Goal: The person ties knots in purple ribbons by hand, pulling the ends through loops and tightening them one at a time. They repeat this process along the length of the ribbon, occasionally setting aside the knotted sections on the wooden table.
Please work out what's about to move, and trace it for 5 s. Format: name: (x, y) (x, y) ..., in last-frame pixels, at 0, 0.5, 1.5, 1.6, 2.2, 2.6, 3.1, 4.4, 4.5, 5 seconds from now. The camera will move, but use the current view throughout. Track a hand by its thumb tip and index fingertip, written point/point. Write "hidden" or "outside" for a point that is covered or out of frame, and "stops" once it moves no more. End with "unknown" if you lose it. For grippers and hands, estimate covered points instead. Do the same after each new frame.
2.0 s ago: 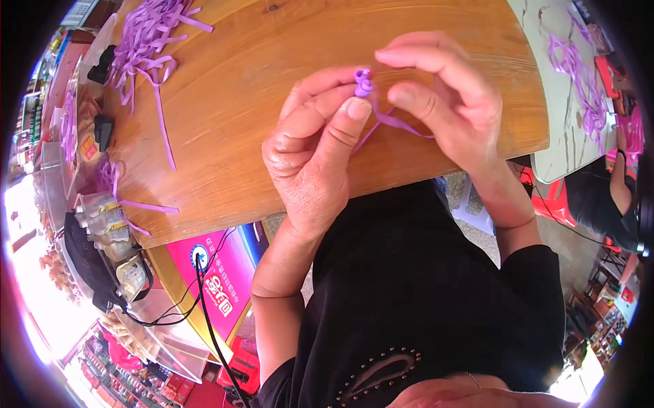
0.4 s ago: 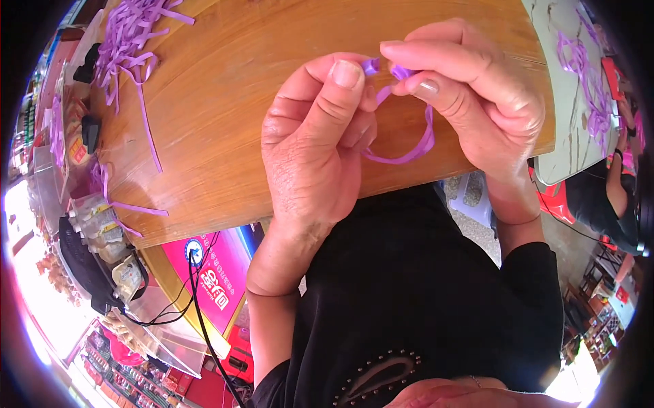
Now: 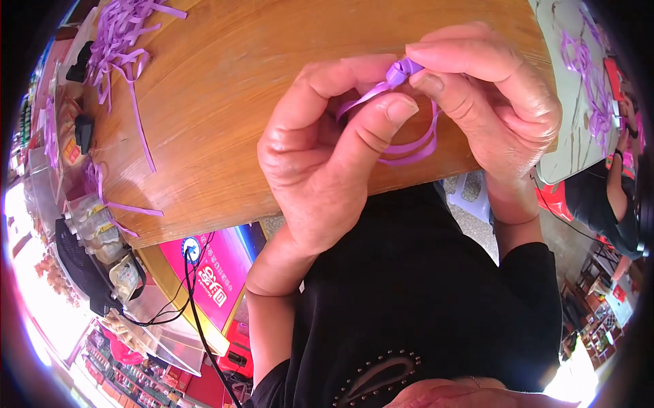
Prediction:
purple ribbon with plastic clasp: (401, 72) (395, 78) (413, 76) (413, 76) (418, 111) (438, 122) (441, 116) (422, 76) (429, 81) (453, 119)
left hand: (389, 92)/(383, 54) (381, 94)/(386, 71) (384, 87)/(396, 74) (383, 85)/(397, 73) (412, 125)/(401, 99) (433, 138)/(425, 109) (426, 126)/(427, 116) (408, 87)/(407, 71) (408, 89)/(410, 71) (416, 109)/(439, 71)
right hand: (424, 82)/(415, 56) (417, 83)/(408, 62) (447, 103)/(432, 72) (449, 100)/(433, 70) (431, 129)/(420, 98) (448, 151)/(438, 105) (449, 125)/(441, 86) (443, 76)/(431, 52) (444, 77)/(438, 57) (447, 85)/(443, 88)

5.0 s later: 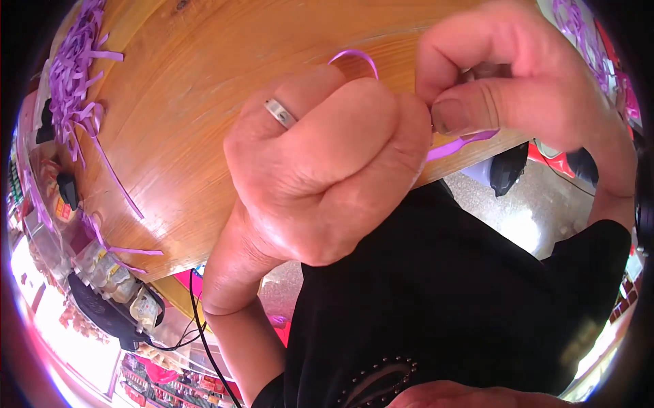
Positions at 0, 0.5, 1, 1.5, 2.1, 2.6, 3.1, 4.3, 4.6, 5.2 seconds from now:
purple ribbon with plastic clasp: (439, 150) (376, 63) (341, 49) (356, 65) (364, 50) (367, 50) (369, 58) (377, 53) (372, 51) (341, 40)
left hand: (393, 131)/(418, 88) (361, 78)/(373, 60) (320, 76)/(336, 51) (344, 91)/(356, 62) (342, 75)/(352, 53) (351, 79)/(362, 53) (360, 84)/(362, 63) (348, 74)/(362, 50) (346, 75)/(356, 50) (314, 63)/(322, 42)
right hand: (430, 109)/(426, 108) (399, 47)/(367, 13) (419, 26)/outside (403, 39)/(379, 10) (397, 51)/(379, 21) (393, 52)/(365, 21) (397, 66)/(379, 29) (406, 75)/(374, 6) (392, 80)/(363, 5) (396, 65)/(367, 15)

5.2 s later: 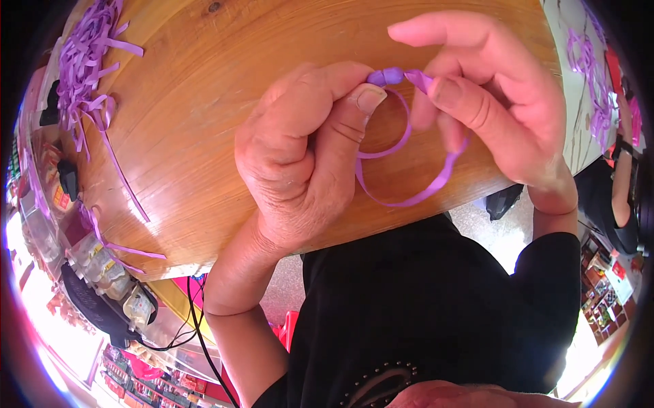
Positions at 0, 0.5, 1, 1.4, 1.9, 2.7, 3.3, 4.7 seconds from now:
purple ribbon with plastic clasp: (387, 76) (394, 80) (405, 93) (425, 120) (438, 140) (430, 126) (436, 158) (410, 68)
left hand: (358, 95)/(370, 76) (365, 97)/(377, 80) (387, 112)/(397, 87) (409, 133)/(412, 113) (426, 153)/(430, 123) (413, 140)/(416, 112) (420, 168)/(413, 137) (389, 87)/(399, 62)
right hand: (435, 111)/(413, 53) (454, 63)/outside (430, 112)/(419, 72) (439, 141)/(426, 99) (447, 169)/(444, 122) (437, 147)/(437, 121) (449, 157)/(450, 168) (431, 97)/(436, 58)

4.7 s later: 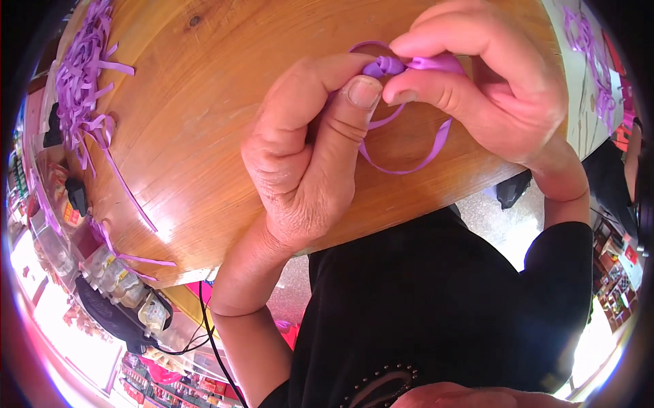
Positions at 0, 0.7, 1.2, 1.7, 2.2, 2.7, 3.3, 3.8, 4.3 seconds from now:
purple ribbon with plastic clasp: (386, 66) (386, 75) (391, 77) (383, 83) (385, 84) (378, 94) (417, 106) (401, 112) (437, 151)
left hand: (366, 89)/(376, 61) (383, 95)/(381, 75) (371, 98)/(386, 72) (372, 103)/(380, 79) (370, 108)/(372, 87) (367, 110)/(368, 93) (405, 132)/(403, 111) (398, 129)/(400, 116) (422, 173)/(426, 149)
right hand: (411, 96)/(411, 54) (428, 84)/(407, 61) (444, 97)/(422, 53) (426, 91)/(406, 76) (419, 96)/(401, 70) (414, 97)/(404, 83) (454, 122)/(448, 101) (480, 145)/(482, 113) (465, 195)/(467, 150)

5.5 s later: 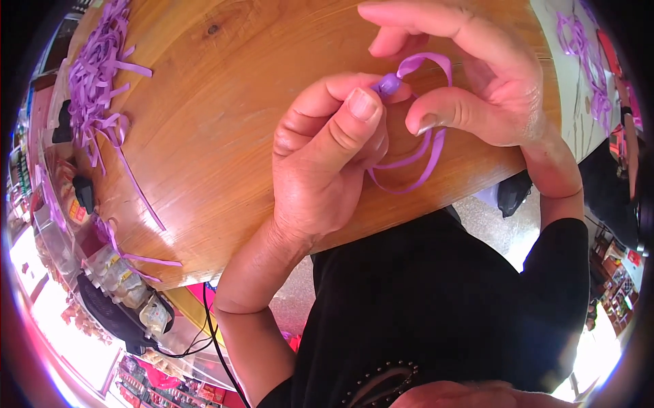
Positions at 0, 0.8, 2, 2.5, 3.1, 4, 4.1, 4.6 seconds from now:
purple ribbon with plastic clasp: (387, 85) (390, 107) (433, 207) (429, 180) (368, 132) (365, 108) (366, 96) (411, 139)
left hand: (340, 93)/(380, 85) (362, 120)/(378, 89) (394, 206)/(403, 189) (382, 202)/(408, 178) (363, 133)/(347, 123) (309, 116)/(355, 112) (309, 114)/(357, 102) (369, 136)/(380, 71)
right hand: (424, 109)/(377, 11) (436, 117)/(401, 55) (443, 233)/(450, 210) (434, 192)/(444, 179) (414, 192)/(378, 148) (479, 53)/(446, 50) (464, 61)/(445, 35) (430, 148)/(423, 124)

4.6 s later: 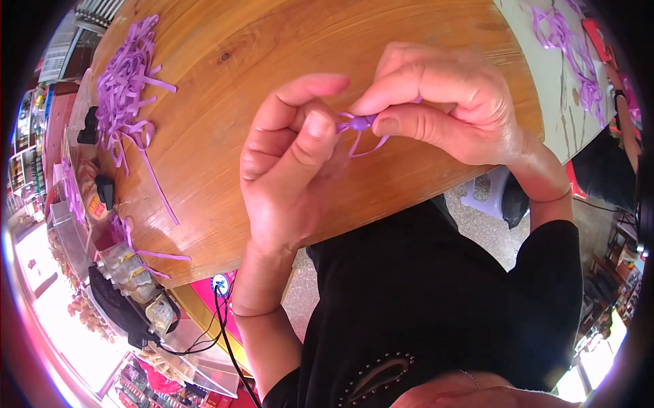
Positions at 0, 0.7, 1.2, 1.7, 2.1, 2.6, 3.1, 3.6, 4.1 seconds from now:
purple ribbon with plastic clasp: (361, 122) (384, 104) (394, 115) (394, 157) (392, 169) (411, 204) (433, 225) (342, 99) (331, 83)
left hand: (321, 117)/(338, 77) (333, 108)/(336, 62) (377, 128)/(370, 115) (389, 170)/(369, 151) (391, 186)/(366, 160) (407, 210)/(393, 194) (411, 225)/(391, 196) (353, 120)/(341, 114) (290, 78)/(347, 84)
right hand: (382, 131)/(368, 110) (421, 107)/(405, 81) (414, 137)/(398, 75) (415, 234)/(418, 131) (401, 221)/(405, 145) (419, 259)/(412, 196) (420, 269)/(424, 212) (364, 35)/(388, 119) (365, 59)/(376, 86)

